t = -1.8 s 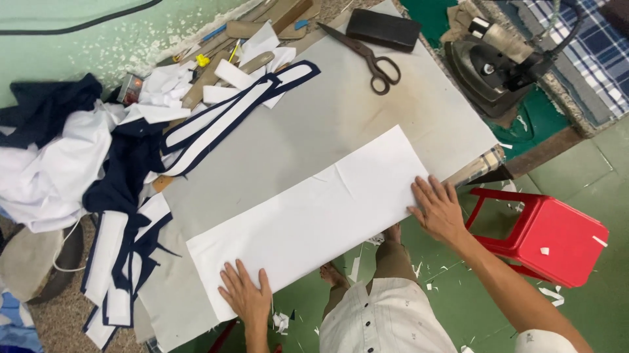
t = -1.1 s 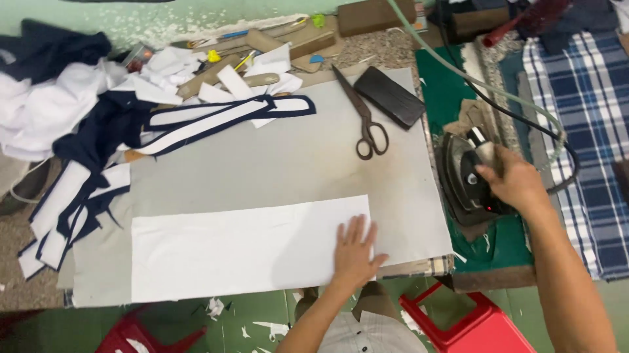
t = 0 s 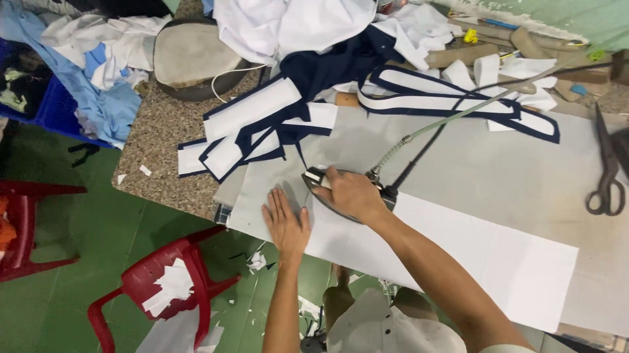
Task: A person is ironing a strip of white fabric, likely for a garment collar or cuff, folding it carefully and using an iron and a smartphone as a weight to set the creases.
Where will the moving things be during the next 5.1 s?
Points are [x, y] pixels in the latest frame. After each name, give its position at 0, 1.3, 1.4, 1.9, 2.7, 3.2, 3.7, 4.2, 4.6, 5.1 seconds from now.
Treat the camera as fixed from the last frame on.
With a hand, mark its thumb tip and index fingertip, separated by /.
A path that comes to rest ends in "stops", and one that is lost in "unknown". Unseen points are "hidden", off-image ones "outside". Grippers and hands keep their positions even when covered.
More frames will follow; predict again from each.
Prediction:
steam iron: [346, 194] [542, 260] [565, 269] outside [513, 188] [516, 191] [506, 187] [590, 264] outside outside
white collar interfacing strip: [487, 75] [487, 75] [487, 75] [487, 75] [487, 75] [487, 75] [506, 21] [425, 212] [483, 240] [511, 253]
left hand: [305, 209]/[281, 191] [385, 198]/[365, 172] [387, 199]/[365, 173] [409, 238]/[384, 212] [414, 168]/[402, 141] [480, 72]/[502, 60] [485, 70]/[482, 29] [425, 194]/[412, 190] [511, 253]/[484, 224] [535, 258]/[525, 245]
right hand: [317, 189]/[332, 182] [582, 244]/[591, 257] [612, 258]/[621, 270] outside [551, 170]/[561, 168] [558, 156]/[570, 157] [554, 163]/[563, 164] outside outside [608, 303]/outside

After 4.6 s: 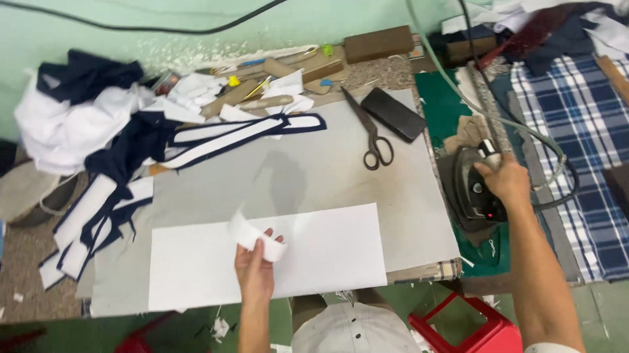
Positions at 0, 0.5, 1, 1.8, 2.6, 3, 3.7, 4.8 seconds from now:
large white fabric panel: [280, 265] [280, 265] [280, 265] [280, 265] [280, 265] [280, 265] [258, 259] [260, 254]
white collar interfacing strip: [255, 238] [273, 240] [254, 278] [291, 220] [283, 229] [289, 224] stops
left hand: [259, 241]/[249, 225] [277, 238]/[275, 229] [202, 279]/[207, 283] [294, 264]/[294, 260] [219, 232]/[208, 224] [175, 256]/[162, 245] [137, 285]/[133, 276] [173, 253]/[166, 240]
right hand: [476, 163]/[503, 157] [356, 245]/[362, 202] [320, 285]/[321, 272] [306, 194]/[312, 189] [356, 228]/[373, 221] [337, 257]/[348, 237] [366, 270]/[372, 263] [349, 221]/[371, 207]

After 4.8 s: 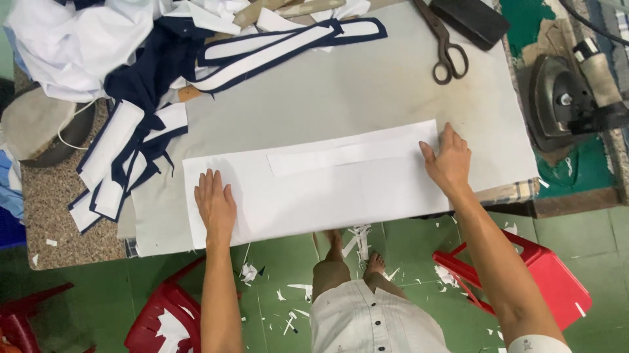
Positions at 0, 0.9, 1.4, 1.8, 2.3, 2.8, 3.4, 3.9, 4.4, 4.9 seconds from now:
large white fabric panel: [316, 186] [339, 179] [343, 177] [345, 184] [346, 206] [348, 214] [334, 189] [330, 179] [386, 187] [395, 172]
white collar interfacing strip: [349, 153] [349, 153] [349, 153] [349, 153] [349, 153] [349, 153] [349, 153] [349, 153] [349, 153] [400, 141]
left hand: [226, 186]/[216, 172] [294, 260]/[295, 256] [225, 259]/[235, 253] [253, 261]/[251, 251] [240, 294]/[243, 290] [244, 309]/[245, 309] [221, 287]/[212, 286] [256, 179]/[236, 163] [320, 180]/[298, 159] [303, 182]/[279, 166]
right hand: [422, 144]/[447, 127] [445, 151]/[468, 133] [416, 252]/[427, 245] [403, 233]/[422, 216] [435, 249]/[435, 239] [442, 241]/[433, 236] [476, 208]/[469, 217] [448, 160]/[456, 163] [530, 164]/[538, 170] [342, 185]/[348, 156]

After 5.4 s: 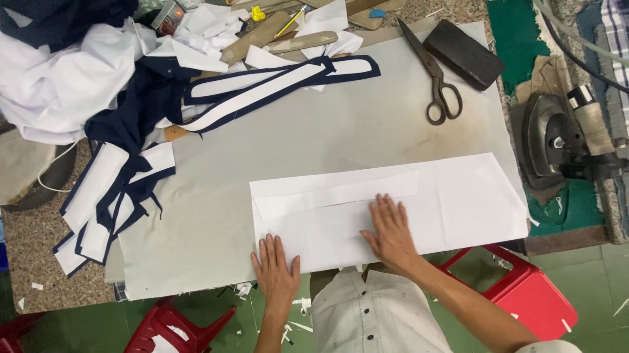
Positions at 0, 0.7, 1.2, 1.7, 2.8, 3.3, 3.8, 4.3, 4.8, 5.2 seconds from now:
large white fabric panel: [383, 216] [346, 227] [362, 222] [356, 221] stops
steam iron: [567, 139] [567, 139] [567, 139] [567, 139] [565, 137] [446, 178] [387, 192] [477, 178] [478, 180] [471, 179]
white collar interfacing strip: [338, 194] [308, 202] stops
left hand: [297, 256]/[276, 237] [244, 274]/[222, 258] [230, 276]/[188, 276] [289, 239]/[266, 222] [378, 232]/[363, 208] [300, 238]/[292, 213] [316, 234]/[297, 215] [357, 221]/[337, 197] [353, 219]/[332, 197] [327, 224]/[307, 200]
right hand: [363, 232]/[371, 201] [425, 219]/[444, 193] [429, 211]/[450, 186] [359, 224]/[365, 195] [579, 113]/[585, 114] [434, 187]/[443, 162] [360, 200]/[376, 189] [464, 170]/[480, 159] [469, 172]/[480, 153] [461, 171]/[475, 153]

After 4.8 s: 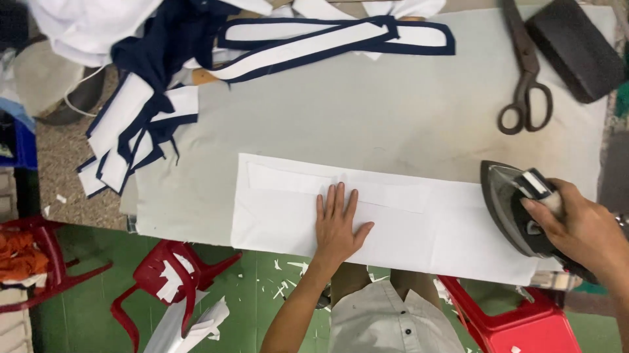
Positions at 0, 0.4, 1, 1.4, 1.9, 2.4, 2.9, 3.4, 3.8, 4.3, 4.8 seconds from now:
steam iron: [536, 214] [526, 211] [439, 194] [400, 191] [394, 199] [397, 202] [400, 202] [404, 209] [405, 206] [401, 198] [350, 186]
left hand: [372, 221]/[355, 191] [342, 218]/[326, 186] [344, 218]/[329, 188] [334, 215]/[323, 186] [184, 200]/[163, 194] [308, 211]/[291, 185] [308, 210]/[291, 185] [306, 210]/[286, 185] [294, 210]/[274, 187] [297, 209]/[281, 182] [296, 209]/[281, 183]
right hand: [529, 206]/[552, 186] [522, 206]/[547, 188] [411, 219]/[419, 190] [390, 218]/[397, 194] [388, 216]/[411, 201] [386, 220]/[387, 192] [387, 215]/[400, 200] [386, 220]/[395, 199] [385, 219]/[394, 196] [385, 217]/[394, 195] [333, 207]/[340, 188]

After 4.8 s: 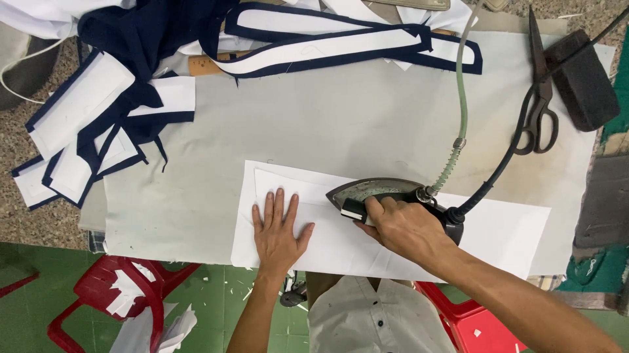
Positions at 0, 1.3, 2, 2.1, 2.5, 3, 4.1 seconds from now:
steam iron: [388, 204] [432, 238] [393, 215] [392, 214] [392, 211] [459, 221] [464, 224]
black rectangular weight block: [582, 80] outside [268, 212] [262, 205] [262, 202] [267, 203] [270, 207]
left hand: [313, 222]/[296, 194] [535, 313]/[514, 276] [289, 206]/[266, 190] [284, 194]/[261, 179] [297, 196]/[258, 173] [297, 196]/[258, 173] [288, 195]/[257, 178]
right hand: [364, 224]/[373, 205] outside [372, 229]/[371, 202] [370, 229]/[368, 201] [366, 220]/[381, 208] [428, 227]/[445, 213] [428, 229]/[445, 216]

